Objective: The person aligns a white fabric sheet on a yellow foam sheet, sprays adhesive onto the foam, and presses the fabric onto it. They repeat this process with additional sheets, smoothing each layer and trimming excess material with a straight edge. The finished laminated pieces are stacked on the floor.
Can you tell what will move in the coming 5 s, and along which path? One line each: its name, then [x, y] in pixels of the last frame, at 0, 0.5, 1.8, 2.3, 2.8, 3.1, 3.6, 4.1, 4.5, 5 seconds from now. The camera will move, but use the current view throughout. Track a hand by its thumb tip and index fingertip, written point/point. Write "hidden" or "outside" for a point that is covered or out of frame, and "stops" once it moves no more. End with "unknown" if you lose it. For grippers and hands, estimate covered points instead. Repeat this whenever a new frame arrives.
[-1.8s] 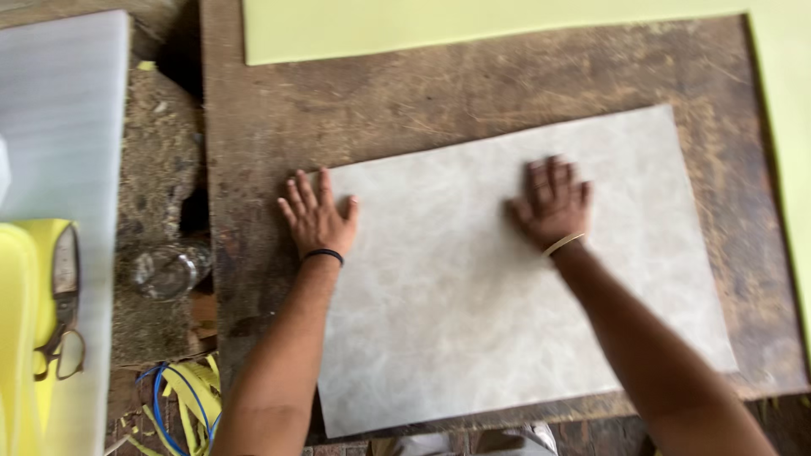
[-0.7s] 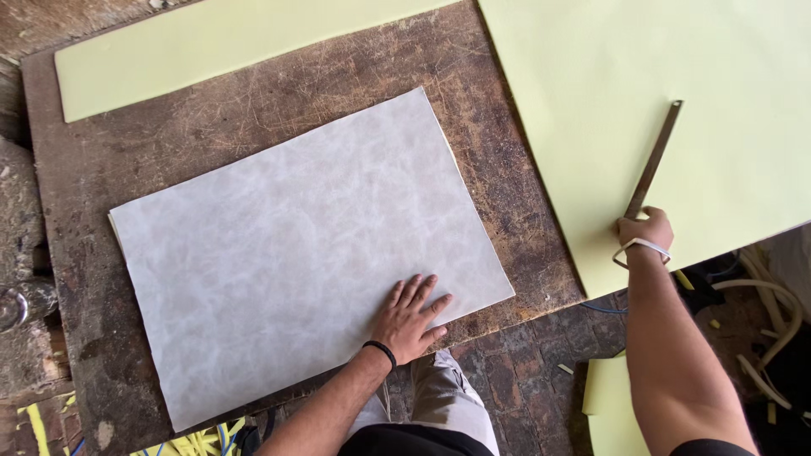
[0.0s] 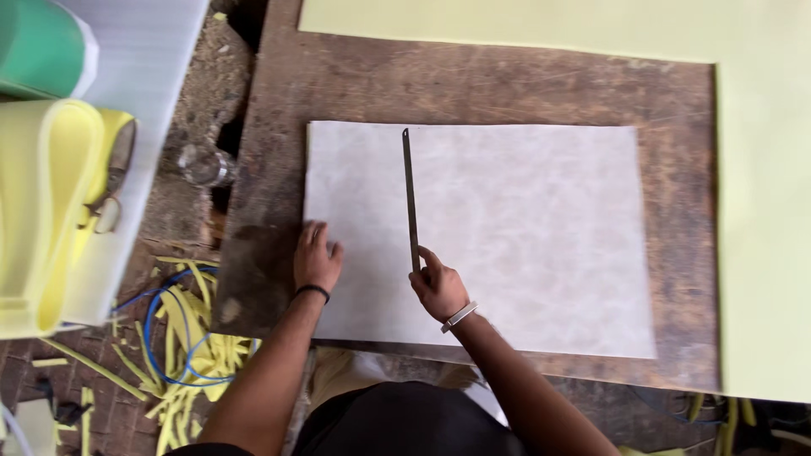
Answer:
white fabric sheet with grey backing: [479, 237] [479, 237] [479, 237] [479, 237] [479, 237] [479, 237] [479, 237] [478, 239] [478, 217] [399, 210]
long metal blade: [411, 203] [315, 161] [328, 181] [330, 226] [384, 223] [475, 233] [766, 241] [801, 216] stops
thin yellow foam strip: hidden [338, 136] hidden [368, 157] [367, 142] [344, 143] [487, 201] [483, 313] [466, 329] [466, 329]
left hand: [339, 243]/[324, 223] [320, 161]/[323, 152] [330, 156]/[335, 137] [337, 155]/[332, 137] [328, 154]/[320, 154] [327, 155]/[323, 153] [480, 220]/[479, 217] [479, 361]/[486, 363] [459, 290]/[448, 262] [310, 265]/[302, 255]
right hand: [416, 277]/[421, 250] [315, 221]/[327, 201] [325, 233]/[340, 219] [313, 298]/[329, 276] [346, 291]/[372, 274] [428, 300]/[451, 286] [706, 297]/[725, 293] [637, 285]/[646, 285] [452, 255]/[455, 244] [399, 247]/[395, 247]

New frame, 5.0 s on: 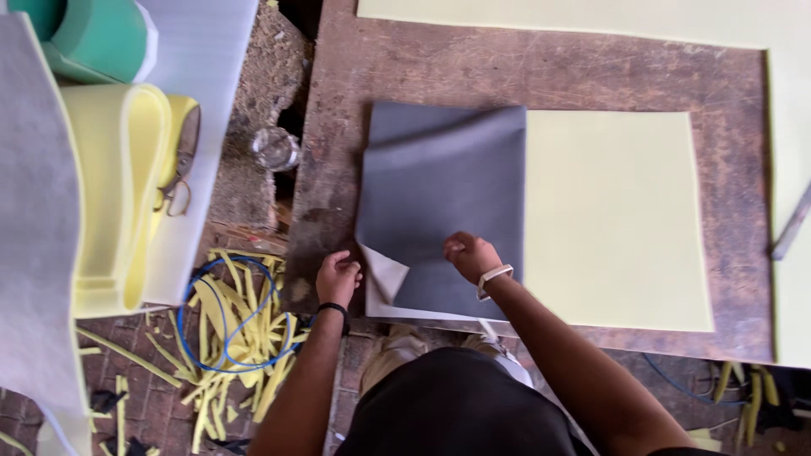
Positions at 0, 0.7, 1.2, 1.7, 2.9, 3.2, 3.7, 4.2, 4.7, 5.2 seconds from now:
white fabric sheet with grey backing: [444, 209] [463, 196] [456, 221] stops
metal spray gun with blue hose: [275, 149] [300, 147] [229, 140] [532, 164] outside outside [735, 346] [760, 253] [717, 281] [777, 310]
left hand: [358, 262]/[348, 252] [328, 159]/[279, 136] [261, 155]/[193, 95] [507, 227]/[455, 152] [521, 333]/[514, 335] [519, 338]/[517, 331] [495, 362]/[497, 344] [460, 350]/[457, 335] [487, 361]/[486, 341] [512, 375]/[510, 352]
right hand: [451, 244]/[446, 244] [427, 266]/[448, 245] [384, 261]/[400, 227] [490, 224]/[506, 197] [770, 212]/[772, 217] [754, 299]/[750, 302] [668, 369]/[666, 373] [676, 289]/[697, 273] [654, 322]/[659, 316] [701, 345]/[701, 349]

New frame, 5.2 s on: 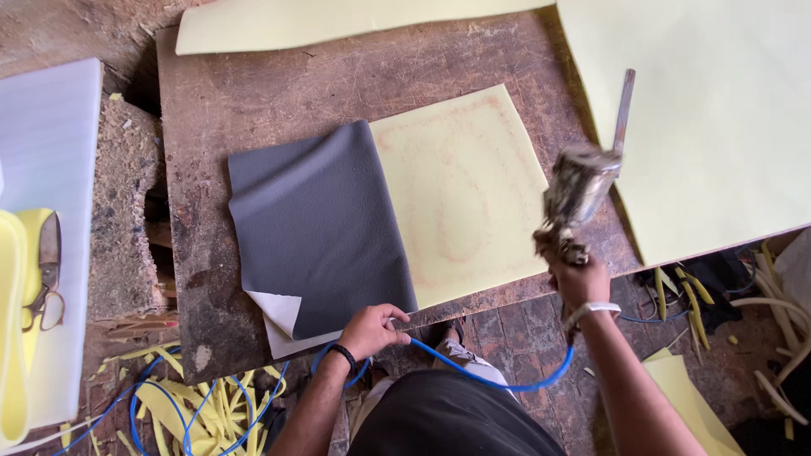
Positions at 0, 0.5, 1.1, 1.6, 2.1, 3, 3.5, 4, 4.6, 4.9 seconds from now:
white fabric sheet with grey backing: [319, 231] [319, 231] [319, 231] [325, 227] [284, 218] [390, 226] [419, 216] [413, 208] [414, 202] [408, 172]
metal spray gun with blue hose: [573, 203] [488, 153] [232, 182] [177, 212] [158, 208] stops
left hand: [409, 341]/[406, 323] [353, 346]/[352, 327] [252, 287]/[233, 259] [193, 273]/[198, 269] [268, 274]/[272, 253] [468, 257]/[466, 238] [547, 227]/[554, 209] [440, 241]/[431, 213] [435, 151]/[435, 120] [450, 119]/[456, 97]
right hand: [544, 254]/[550, 258] [475, 206]/[481, 198] [217, 265]/[233, 217] [296, 301]/[306, 293] [282, 264]/[273, 254] [586, 251]/[589, 250] [549, 253]/[551, 244] [498, 224]/[509, 221] [447, 185]/[453, 185] [458, 119]/[467, 100]

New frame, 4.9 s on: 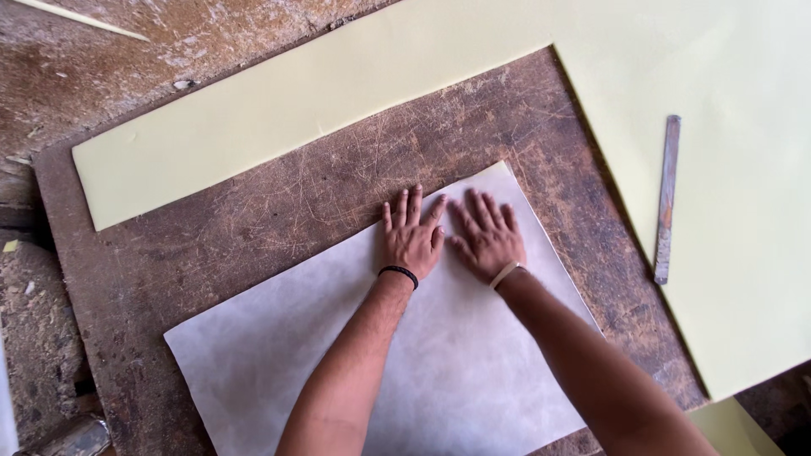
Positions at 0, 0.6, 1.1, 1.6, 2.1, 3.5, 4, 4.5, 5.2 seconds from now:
white fabric sheet with grey backing: [393, 329] [417, 319] [435, 347] [438, 366] [418, 352] [417, 348] [400, 348] [392, 342] [391, 351]
left hand: [438, 227]/[441, 192] [440, 224]/[439, 190] [444, 218]/[438, 183] outside/[494, 419] [392, 277]/[373, 241] [442, 358]/[419, 320] [412, 357]/[387, 319] [367, 268]/[334, 229] [360, 264]/[326, 227]
right hand: [451, 235]/[458, 197] [477, 244]/[512, 205] [575, 367]/[614, 328] [570, 367]/[614, 328] [444, 293]/[459, 242] [549, 343]/[592, 303] [432, 353]/[443, 300] [427, 205]/[453, 163] [505, 297]/[548, 259]

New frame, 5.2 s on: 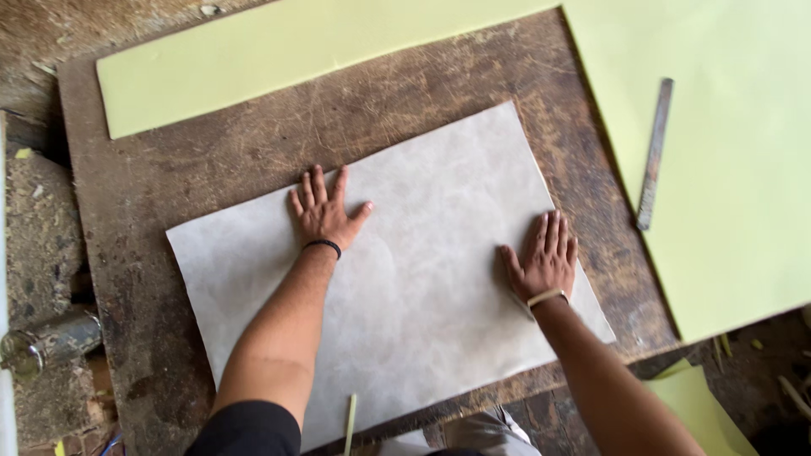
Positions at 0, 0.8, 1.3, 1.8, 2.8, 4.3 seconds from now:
white fabric sheet with grey backing: [393, 279] [399, 300] [374, 299] [367, 334] outside outside
rectangular yellow foam panel: hidden hidden [391, 419] [392, 434] outside hidden
left hand: [370, 205]/[340, 166] [347, 444]/[336, 401] [305, 455]/[302, 409] outside/[291, 422] outside outside
right hand: [505, 245]/[550, 213] [507, 347]/[545, 318] [440, 376]/[469, 380] [437, 405]/[446, 391] outside outside

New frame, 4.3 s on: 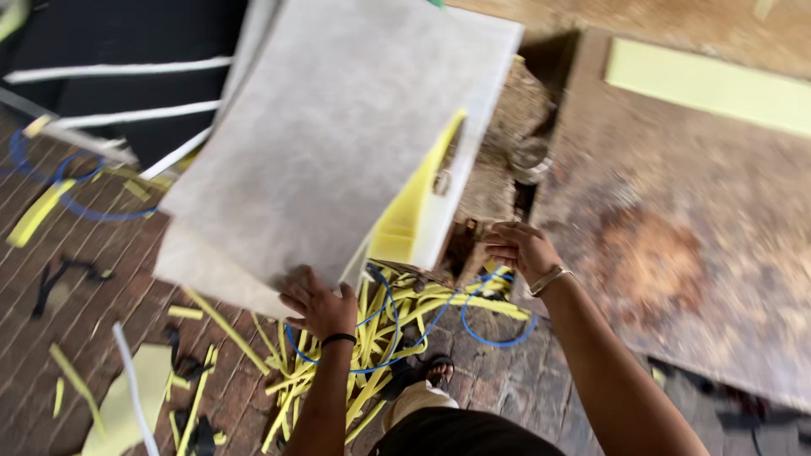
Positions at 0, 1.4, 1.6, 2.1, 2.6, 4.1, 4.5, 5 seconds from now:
left hand: [342, 285]/[304, 269] outside outside outside outside outside outside outside
right hand: [504, 226]/[493, 226] outside outside outside outside outside outside outside

